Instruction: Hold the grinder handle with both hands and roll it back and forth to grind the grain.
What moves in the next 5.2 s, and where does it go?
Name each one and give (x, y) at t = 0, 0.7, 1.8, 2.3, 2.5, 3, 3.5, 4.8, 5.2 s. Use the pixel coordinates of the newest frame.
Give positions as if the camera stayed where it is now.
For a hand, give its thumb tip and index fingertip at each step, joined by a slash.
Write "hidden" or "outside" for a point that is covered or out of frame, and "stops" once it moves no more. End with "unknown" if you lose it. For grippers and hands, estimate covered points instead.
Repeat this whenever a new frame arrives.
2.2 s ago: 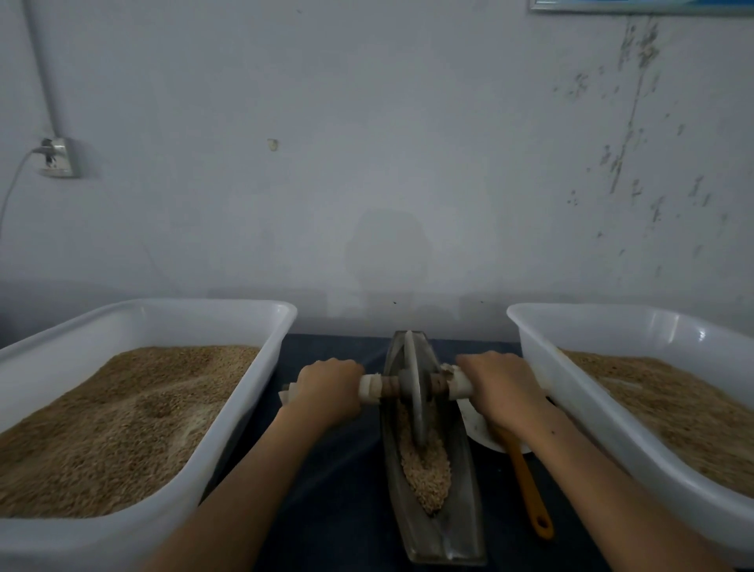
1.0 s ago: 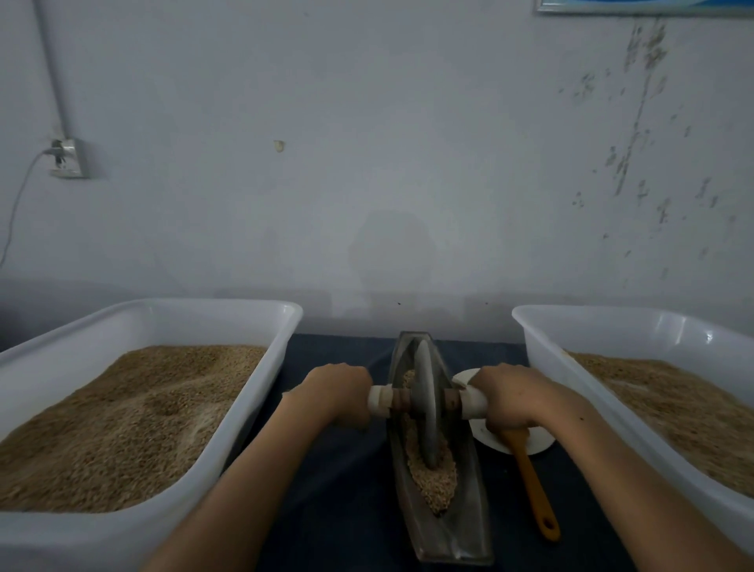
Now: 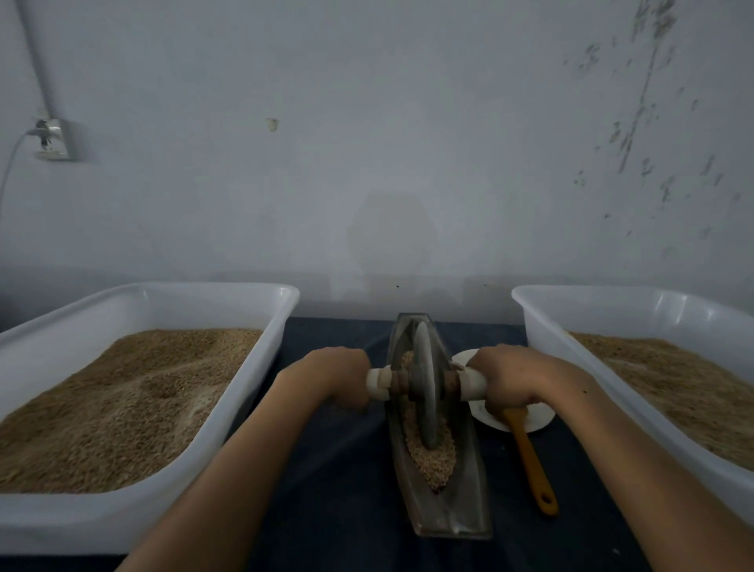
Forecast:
metal grinding wheel with handles: (428, 382) (428, 381) (426, 381) (420, 370) (424, 383) (423, 366) (427, 377) (422, 371) (425, 377)
left hand: (361, 406)/(361, 389) (362, 403)/(361, 381) (360, 402)/(362, 383) (360, 388)/(360, 370) (357, 411)/(354, 400) (366, 369)/(365, 357) (363, 394)/(361, 376) (361, 387)/(361, 373) (362, 394)/(360, 376)
right hand: (485, 404)/(472, 389) (486, 405)/(472, 388) (479, 399)/(465, 382) (471, 373)/(461, 364) (481, 398)/(466, 378) (472, 368)/(465, 366) (479, 398)/(465, 381) (474, 382)/(460, 368) (477, 394)/(466, 379)

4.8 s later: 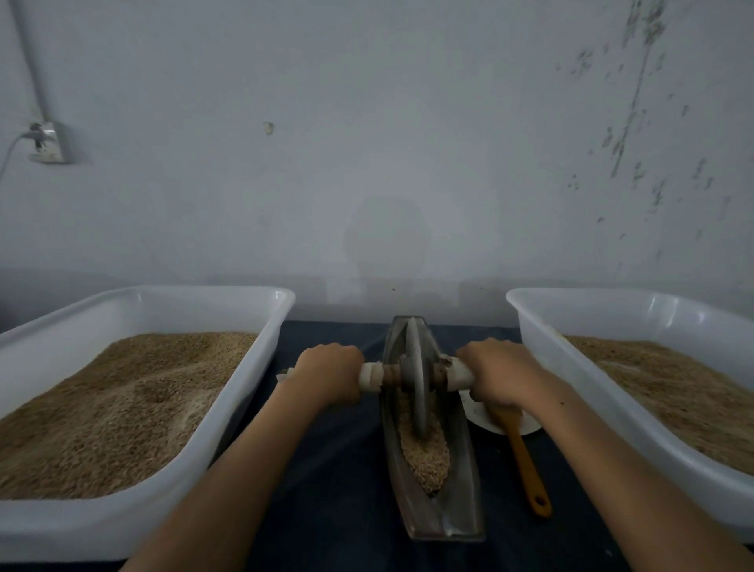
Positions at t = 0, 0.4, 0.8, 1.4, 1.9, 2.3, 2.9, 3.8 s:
left hand: (356, 390)/(357, 376) (357, 397)/(355, 379) (356, 381)/(355, 366) (359, 374)/(358, 362) (352, 410)/(353, 386) (357, 374)/(359, 363) (357, 401)/(357, 382) (358, 389)/(358, 373)
right hand: (469, 385)/(455, 371) (472, 396)/(461, 381) (470, 380)/(456, 368) (467, 371)/(459, 370) (478, 406)/(463, 386) (466, 371)/(458, 367) (472, 396)/(458, 377) (470, 385)/(457, 373)

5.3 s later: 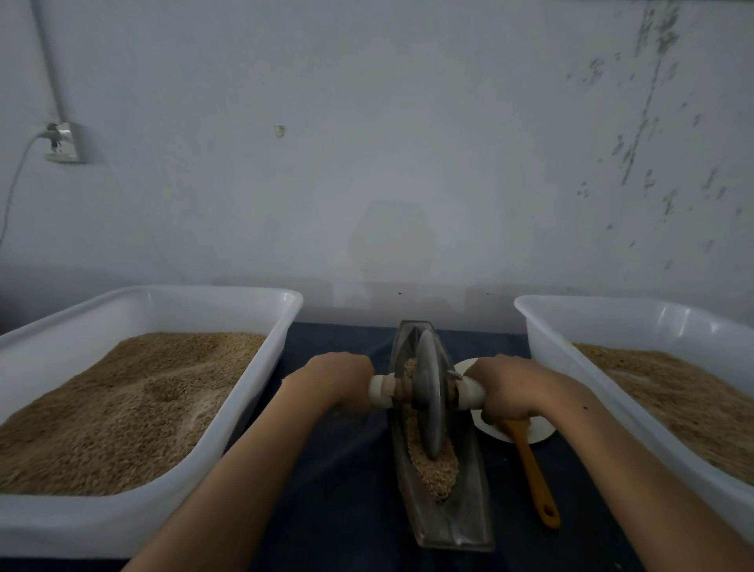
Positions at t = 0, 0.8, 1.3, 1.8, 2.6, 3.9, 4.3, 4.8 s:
metal grinding wheel with handles: (431, 390) (429, 390) (420, 374) (427, 385) (424, 391) (423, 375) (429, 389) (426, 378)
left hand: (359, 412)/(363, 390) (359, 413)/(363, 393) (365, 385)/(366, 372) (362, 401)/(364, 385) (356, 417)/(358, 413) (367, 385)/(367, 372) (366, 407)/(366, 388) (366, 388)/(366, 374)
right hand: (480, 415)/(464, 392) (481, 411)/(463, 390) (470, 375)/(457, 365) (477, 403)/(462, 387) (476, 400)/(459, 383) (471, 379)/(456, 370) (479, 411)/(462, 389) (473, 387)/(460, 378)

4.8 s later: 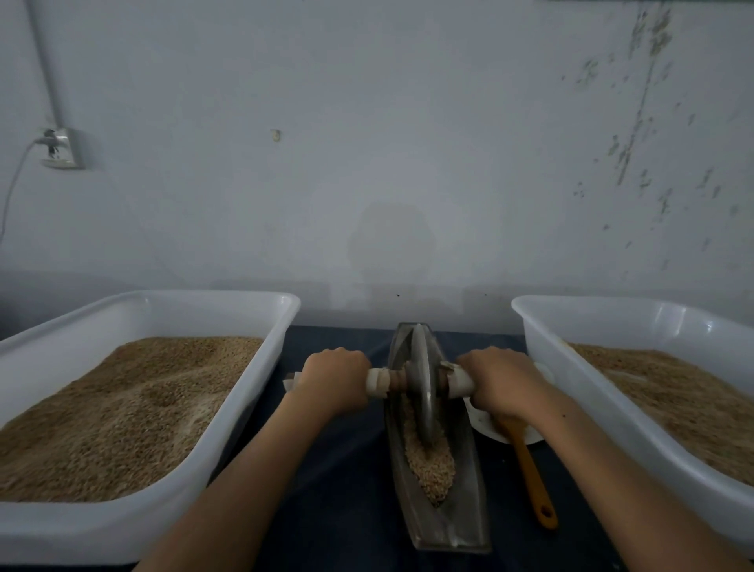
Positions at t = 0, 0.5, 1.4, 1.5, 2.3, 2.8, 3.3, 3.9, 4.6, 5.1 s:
left hand: (364, 391)/(363, 376) (364, 391)/(361, 380) (367, 375)/(366, 368) (367, 375)/(366, 366) (369, 380)/(368, 369) (364, 404)/(364, 389) (367, 381)/(366, 370) (366, 382)/(365, 374) (362, 399)/(362, 384) (362, 396)/(363, 378)
right hand: (471, 388)/(458, 380) (470, 383)/(456, 376) (469, 381)/(460, 378) (470, 382)/(462, 378) (472, 382)/(462, 378) (481, 419)/(469, 400) (475, 391)/(462, 379) (472, 379)/(460, 368) (480, 411)/(468, 390) (479, 402)/(466, 385)

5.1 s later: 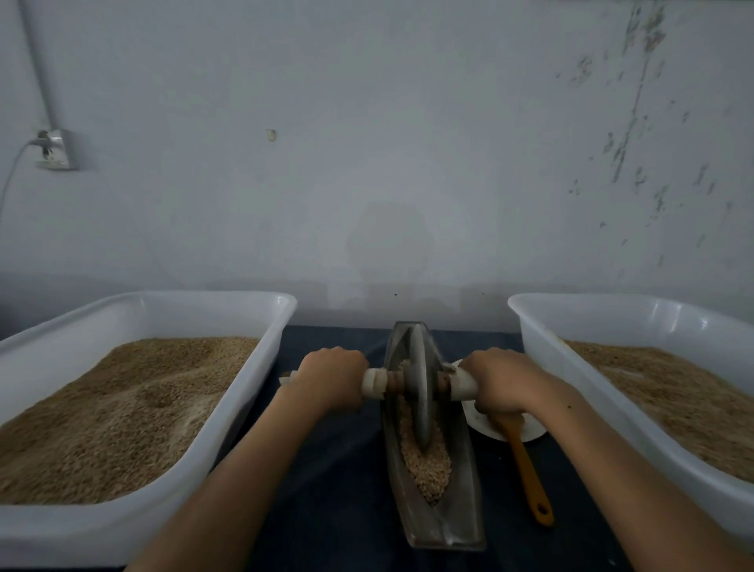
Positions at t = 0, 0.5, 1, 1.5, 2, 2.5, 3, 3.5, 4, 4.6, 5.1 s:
left hand: (358, 395)/(360, 377) (363, 376)/(365, 366) (352, 416)/(356, 402) (362, 376)/(361, 366) (360, 406)/(357, 389) (360, 387)/(358, 372) (360, 380)/(358, 370) (356, 411)/(355, 391) (360, 374)/(359, 364) (360, 387)/(358, 375) (357, 408)/(357, 389)
right hand: (475, 399)/(462, 383) (471, 374)/(461, 371) (480, 411)/(465, 390) (470, 376)/(459, 368) (477, 413)/(462, 393) (472, 391)/(459, 379) (471, 382)/(461, 378) (482, 416)/(468, 400) (469, 377)/(457, 370) (469, 385)/(458, 375) (478, 413)/(460, 389)

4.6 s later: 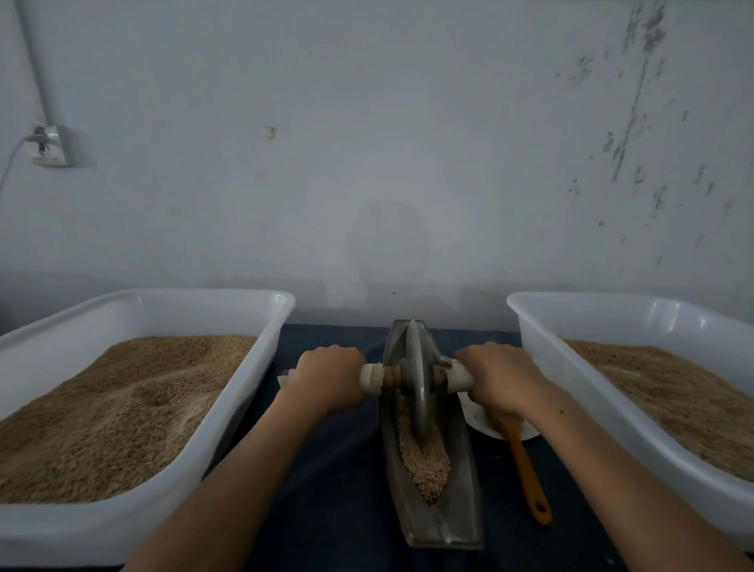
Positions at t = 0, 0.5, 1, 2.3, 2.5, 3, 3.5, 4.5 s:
left hand: (358, 385)/(356, 374) (355, 407)/(356, 388) (360, 379)/(358, 366) (353, 415)/(349, 408) (359, 391)/(357, 379) (353, 415)/(351, 404) (362, 378)/(362, 367) (357, 408)/(356, 388)
right hand: (468, 384)/(457, 374) (477, 412)/(459, 388) (467, 377)/(458, 374) (473, 401)/(455, 382) (465, 382)/(454, 373) (471, 404)/(456, 386) (467, 386)/(458, 380) (474, 402)/(458, 385)

